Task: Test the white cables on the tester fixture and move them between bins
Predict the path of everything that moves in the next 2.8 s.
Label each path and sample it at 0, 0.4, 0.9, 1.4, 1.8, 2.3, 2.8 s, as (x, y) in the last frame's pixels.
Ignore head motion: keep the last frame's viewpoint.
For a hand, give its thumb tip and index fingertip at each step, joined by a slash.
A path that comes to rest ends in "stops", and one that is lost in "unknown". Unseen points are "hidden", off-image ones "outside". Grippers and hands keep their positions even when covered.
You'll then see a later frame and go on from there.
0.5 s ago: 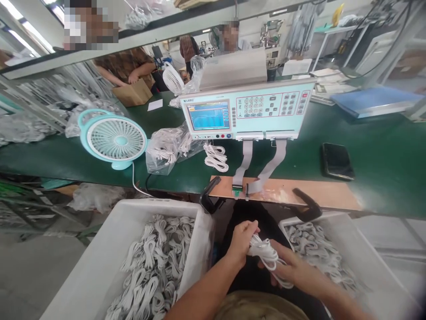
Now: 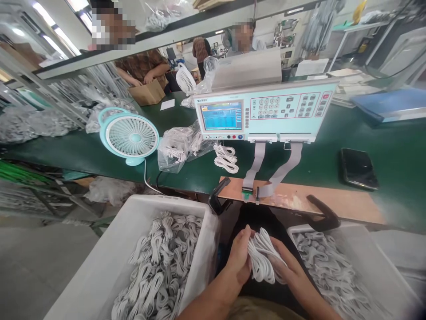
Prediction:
coiled white cable: (268, 252) (273, 249) (269, 250) (264, 267) (264, 270) (258, 240) (255, 222)
coiled white cable: (258, 262) (253, 286) (245, 285) (233, 292) (229, 282) (237, 257) (237, 247)
left hand: (248, 225)/(252, 235) (263, 241)/(262, 242) (261, 239)/(262, 244) (258, 252)/(265, 257) (256, 257)/(268, 257) (255, 225)/(260, 223) (247, 208)/(250, 217)
right hand: (273, 256)/(264, 240) (274, 252)/(267, 232) (273, 263)/(268, 239) (272, 282)/(262, 259) (262, 253)/(263, 262) (256, 225)/(254, 231) (257, 208)/(255, 213)

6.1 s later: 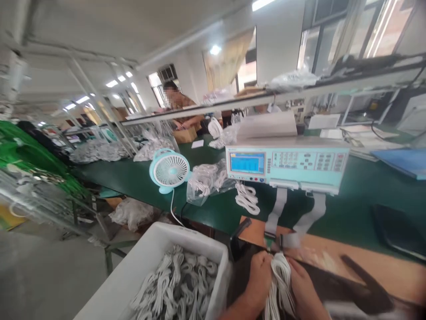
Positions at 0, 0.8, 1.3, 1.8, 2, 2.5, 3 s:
coiled white cable: (272, 300) outside (289, 318) (285, 291) (282, 285) (281, 285) (276, 276)
right hand: (279, 261)/(282, 268) outside (294, 301)/(297, 315) (284, 263)/(280, 269) (283, 260)/(279, 265) (280, 260)/(279, 267) (279, 256)/(280, 267)

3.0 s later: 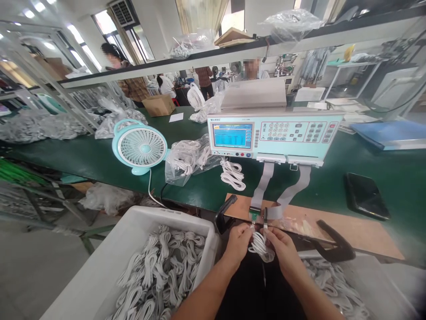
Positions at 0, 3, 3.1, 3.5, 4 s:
coiled white cable: (260, 245) (259, 243) (256, 243) (259, 243) (261, 260)
coiled white cable: hidden (153, 265) (145, 274) (233, 261) (249, 276)
coiled white cable: hidden hidden (134, 267) (210, 292) (241, 296)
left hand: (254, 227)/(252, 240) (158, 260)/(157, 254) (147, 257)/(146, 247) (235, 243)/(236, 242) (260, 237)/(258, 246)
right hand: (264, 229)/(264, 237) (261, 228)/(256, 232) (262, 227)/(258, 230) (264, 228)/(259, 230) (268, 240)/(271, 253)

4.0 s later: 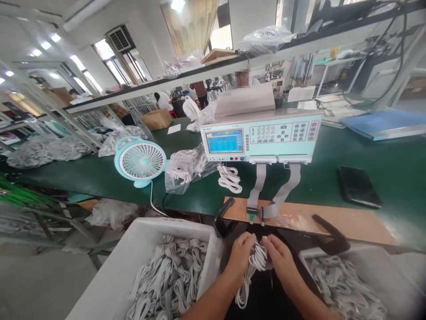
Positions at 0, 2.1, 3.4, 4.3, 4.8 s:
coiled white cable: (248, 274) (269, 302) (261, 246) (261, 247) (257, 241)
coiled white cable: (242, 293) hidden (243, 272) (230, 264) (240, 264)
left hand: (257, 235)/(256, 244) (279, 265)/(279, 277) (256, 235)/(255, 241) (250, 236)/(250, 245) (251, 228)/(250, 238)
right hand: (264, 236)/(268, 249) (277, 292)/(273, 295) (263, 228)/(262, 237) (261, 226)/(260, 233) (260, 226)/(258, 231)

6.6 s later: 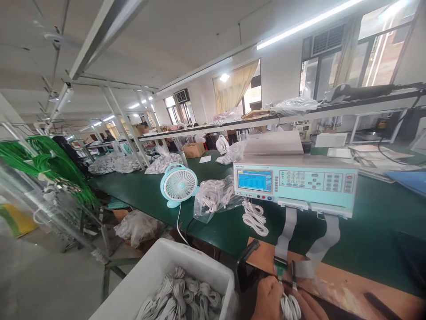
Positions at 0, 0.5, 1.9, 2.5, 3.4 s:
left hand: (287, 281)/(283, 301) (281, 288)/(286, 305) outside outside (294, 304)/(294, 319)

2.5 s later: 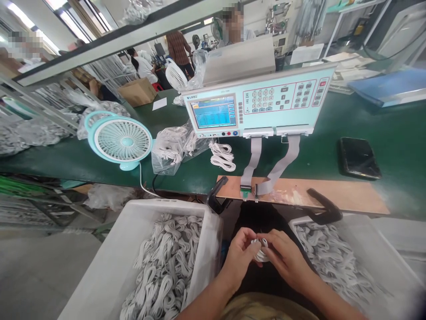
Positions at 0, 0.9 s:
coiled white cable: (260, 251) (259, 228)
left hand: (262, 244)/(257, 239) (254, 214)/(255, 222)
right hand: (267, 246)/(259, 238) (255, 210)/(257, 216)

